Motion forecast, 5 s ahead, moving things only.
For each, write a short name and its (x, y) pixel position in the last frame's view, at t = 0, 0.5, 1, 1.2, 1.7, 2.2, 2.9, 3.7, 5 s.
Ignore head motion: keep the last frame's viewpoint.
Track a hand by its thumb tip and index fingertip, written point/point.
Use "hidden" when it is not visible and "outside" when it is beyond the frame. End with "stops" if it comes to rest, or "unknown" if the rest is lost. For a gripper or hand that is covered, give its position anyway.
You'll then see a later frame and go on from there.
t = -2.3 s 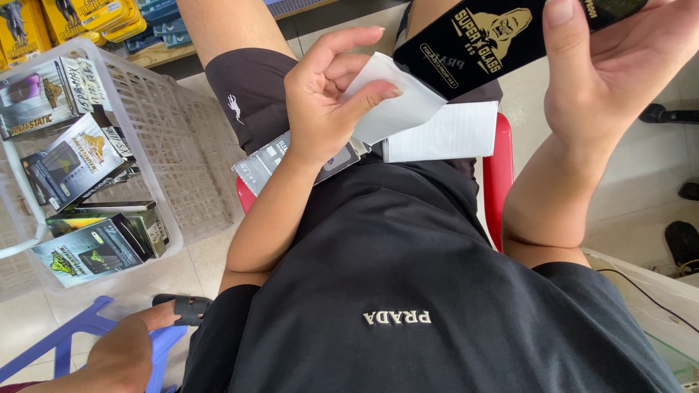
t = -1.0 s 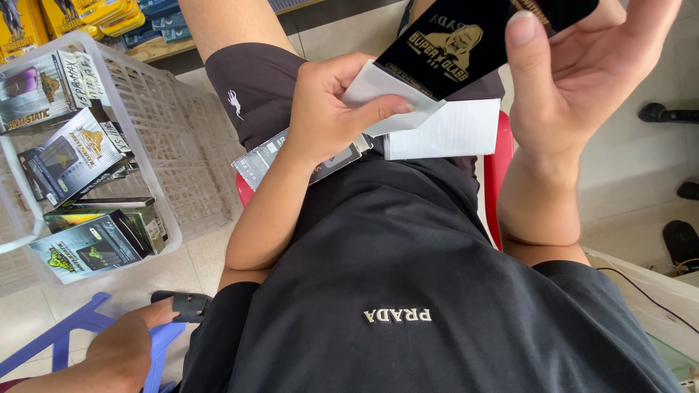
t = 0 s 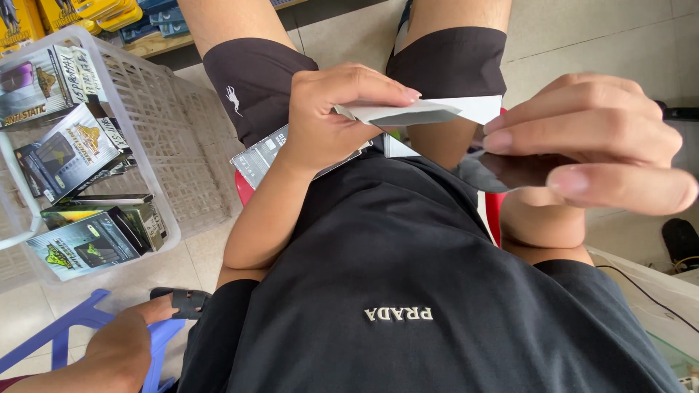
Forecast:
black Super Glass screen protector: (481, 166) (404, 110) (375, 100) (373, 94) hidden hidden hidden hidden hidden
white paper sleeve: (395, 114) (384, 109) (371, 102) (367, 97) (382, 92) (407, 90) (400, 86) (417, 122) (373, 153)
HD glass cardboard box: (295, 156) (295, 156) (295, 156) (295, 156) (295, 156) (295, 156) (296, 142) (301, 129) (327, 156)
left hand: (405, 111)/(407, 89) (404, 109)/(397, 92) (403, 109)/(391, 77) (399, 103)/(387, 61) (400, 100)/(389, 52) (399, 99)/(397, 75) (339, 160)/(330, 96) (341, 153)/(298, 96) (361, 195)/(322, 81)
right hand: (510, 185)/(562, 155) (419, 134)/(451, 114) (395, 136)/(402, 99) (390, 138)/(394, 94) (421, 104)/(440, 96) (409, 99)/(407, 59) (439, 84)/(454, 72) (459, 117)/(488, 105) (410, 227)/(408, 162)

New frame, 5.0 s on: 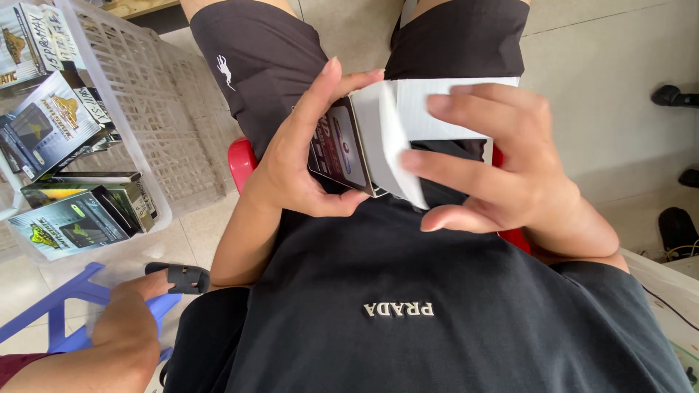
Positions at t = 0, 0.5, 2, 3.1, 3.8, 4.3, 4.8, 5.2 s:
white paper sleeve: (388, 142) (384, 128) hidden hidden hidden hidden hidden hidden
HD glass cardboard box: (336, 144) (332, 129) (345, 136) (305, 128) (271, 146) stops
white paper sleeve: hidden hidden hidden (449, 108) (447, 122) (447, 117) (379, 98) (416, 150)
left hand: (369, 185)/(334, 57) (369, 168)/(345, 66) (358, 176)/(342, 62) (359, 150)/(357, 68) (396, 142)/(406, 75) (396, 194)/(434, 63) (384, 197)/(426, 47) (396, 199)/(457, 94)
right hand: (424, 224)/(427, 153) (379, 208)/(379, 163) (386, 187)/(390, 172) (462, 124)/(481, 80) (461, 136)/(485, 106) (480, 112)/(476, 93) (457, 76)/(464, 46) (463, 137)/(479, 104)

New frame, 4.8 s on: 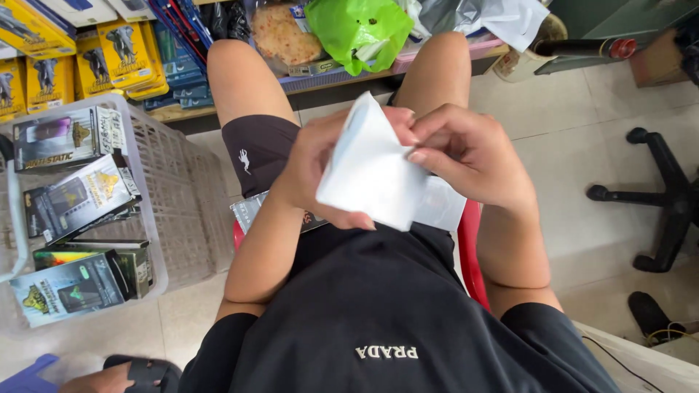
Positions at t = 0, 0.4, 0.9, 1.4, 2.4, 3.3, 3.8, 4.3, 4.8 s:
white paper sleeve: (371, 166) (396, 199) (385, 207) (393, 189) (355, 124) (286, 95) (293, 95) (338, 116) (380, 131)
light blue screen protector: hidden hidden hidden (488, 156) (387, 150) (333, 123) (340, 129) (370, 148) (405, 165)
left hand: (375, 227)/(399, 136) (383, 236)/(421, 166) (373, 240)/(420, 189) (370, 216)/(408, 182) (348, 151)/(414, 144) (282, 118)/(354, 111) (291, 119)/(353, 101) (332, 133)/(389, 138) (370, 155)/(421, 164)
right hand: (421, 157)/(424, 139) (424, 189)/(432, 168) (418, 207)/(426, 192) (531, 135)/(540, 133) (424, 134)/(432, 89) (345, 261)/(304, 198) (373, 247)/(308, 179) (418, 187)/(353, 123) (436, 154)/(429, 96)

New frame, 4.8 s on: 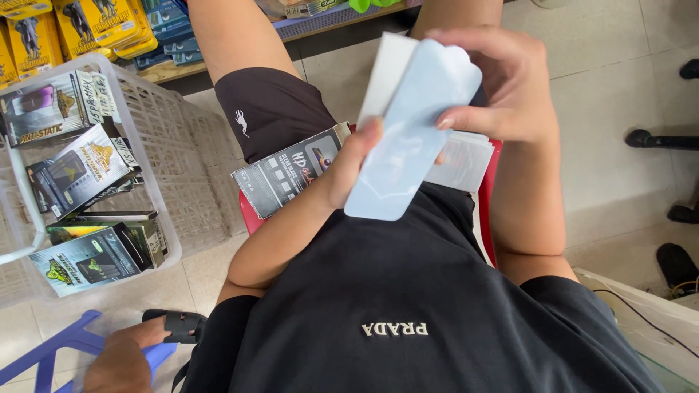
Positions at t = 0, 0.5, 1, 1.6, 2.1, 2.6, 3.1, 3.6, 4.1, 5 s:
white paper sleeve: (382, 87) (398, 123) (404, 119) (400, 101) (391, 105) (399, 114) (402, 122) (392, 123) (384, 120) (409, 125)
light blue screen protector: (413, 129) (448, 129) (553, 75) (557, 52) (528, 65) (502, 70) (462, 76) (422, 92) (389, 94) hidden
left hand: (371, 119)/(432, 125) (397, 122)/(398, 107) (386, 119)/(376, 104) (390, 108)/(378, 82) (387, 104)/(378, 81) (398, 114)/(397, 96) (399, 114)/(399, 96) (388, 108)/(388, 91) (380, 102)/(379, 81) (343, 180)/(335, 121)
right hand: (449, 115)/(442, 40) (473, 124)/(470, 103) (681, 79)/(645, 73) (672, 64)/(645, 51) (606, 51)/(639, 25) (546, 71)/(666, 4) (502, 74)/(532, 34) (440, 91)/(448, 56) (408, 111)/(405, 87) (437, 123)/(453, 113)

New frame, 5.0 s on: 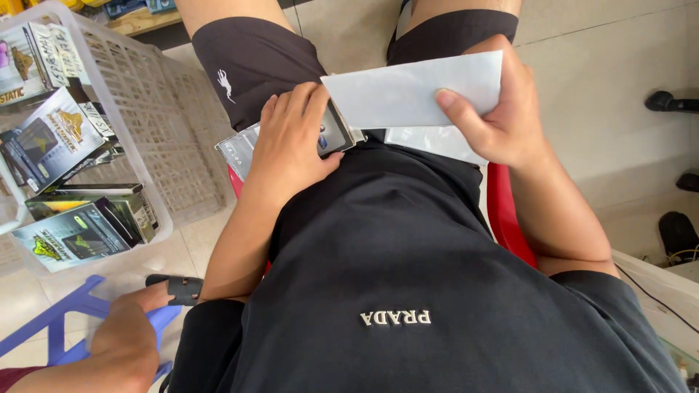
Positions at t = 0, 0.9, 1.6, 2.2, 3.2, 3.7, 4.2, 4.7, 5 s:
HD glass cardboard box: (289, 140) (310, 121) (334, 132) (333, 138) (293, 141) (272, 160) stops
white paper sleeve: (413, 94) (461, 138) (402, 147) hidden hidden hidden hidden hidden hidden
white paper sleeve: (437, 140) (437, 140) (437, 140) (437, 140) (442, 121) (439, 118) (412, 100) hidden (389, 199)
left hand: (339, 156)/(328, 90) (349, 146)/(323, 92) (367, 165)/(362, 94) (365, 172)/(368, 81) (360, 152)/(348, 73) (371, 148)/(364, 82) (398, 164)/(374, 39) (405, 119)/(445, 43) (408, 169)/(443, 102)
right hand: (446, 92)/(465, 79) (487, 133)/(529, 115) (484, 148)/(475, 60) (433, 140)/(430, 74) (437, 118)/(448, 91) (441, 91)/(443, 69) (445, 71)/(456, 52) (470, 79)/(489, 46) (417, 145)/(446, 116)

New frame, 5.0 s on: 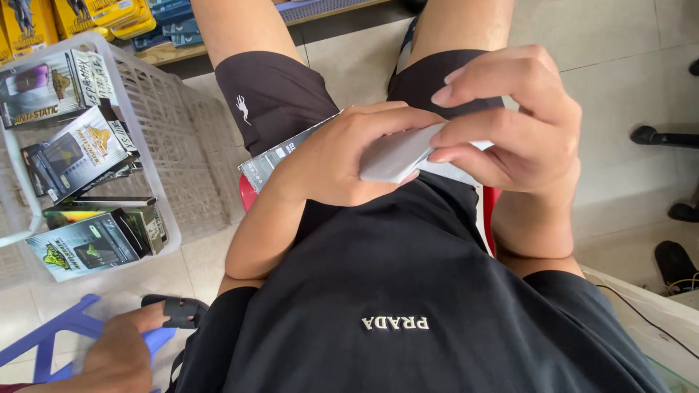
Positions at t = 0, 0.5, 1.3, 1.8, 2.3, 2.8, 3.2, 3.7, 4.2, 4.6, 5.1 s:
white paper sleeve: (402, 154) (405, 145) (410, 101) (366, 109) (331, 110) (329, 109) (348, 115) (376, 117) (419, 154) (415, 131) (410, 121)
black and orange gorilla screen protector: hidden (476, 114) (488, 121) (416, 106) (353, 69) (352, 65) (369, 72) (408, 109) (458, 126) (465, 127) (530, 82)
left hand: (410, 177)/(439, 120) (407, 181)/(436, 144) (410, 134)/(434, 97) (362, 130)/(439, 104) (289, 59)/(382, 47) (307, 58)/(379, 43) (321, 64)/(386, 64) (366, 84)/(430, 118) (412, 134)/(447, 125) (418, 136)/(430, 113) (411, 127)/(406, 86)
right hand: (418, 153)/(441, 128) (434, 121)/(448, 112) (560, 28)/outside (505, 46)/outside (356, 213)/(312, 161) (366, 197)/(314, 127) (406, 158)/(339, 77) (496, 91)/(420, 19) (492, 101)/(495, 73) (488, 125)/(492, 107) (679, 79)/(640, 63)

